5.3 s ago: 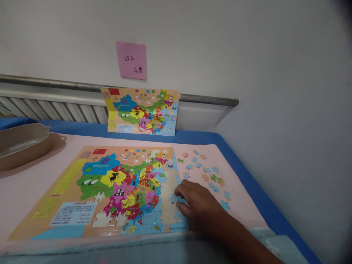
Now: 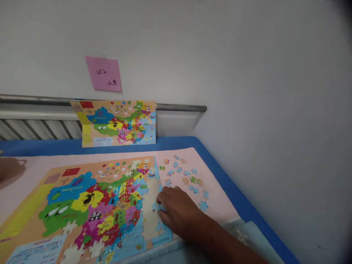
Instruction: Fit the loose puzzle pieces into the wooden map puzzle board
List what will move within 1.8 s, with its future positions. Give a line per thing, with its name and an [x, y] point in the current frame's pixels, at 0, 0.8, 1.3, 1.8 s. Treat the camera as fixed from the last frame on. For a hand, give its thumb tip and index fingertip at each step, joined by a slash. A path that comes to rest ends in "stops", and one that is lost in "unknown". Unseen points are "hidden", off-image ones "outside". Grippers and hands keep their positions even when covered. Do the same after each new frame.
light blue puzzle piece: [156, 207] [181, 185] hidden hidden
right hand: [159, 212]/[160, 207] [183, 187]/[185, 186] [189, 169]/[188, 172] [232, 257]/[231, 260]

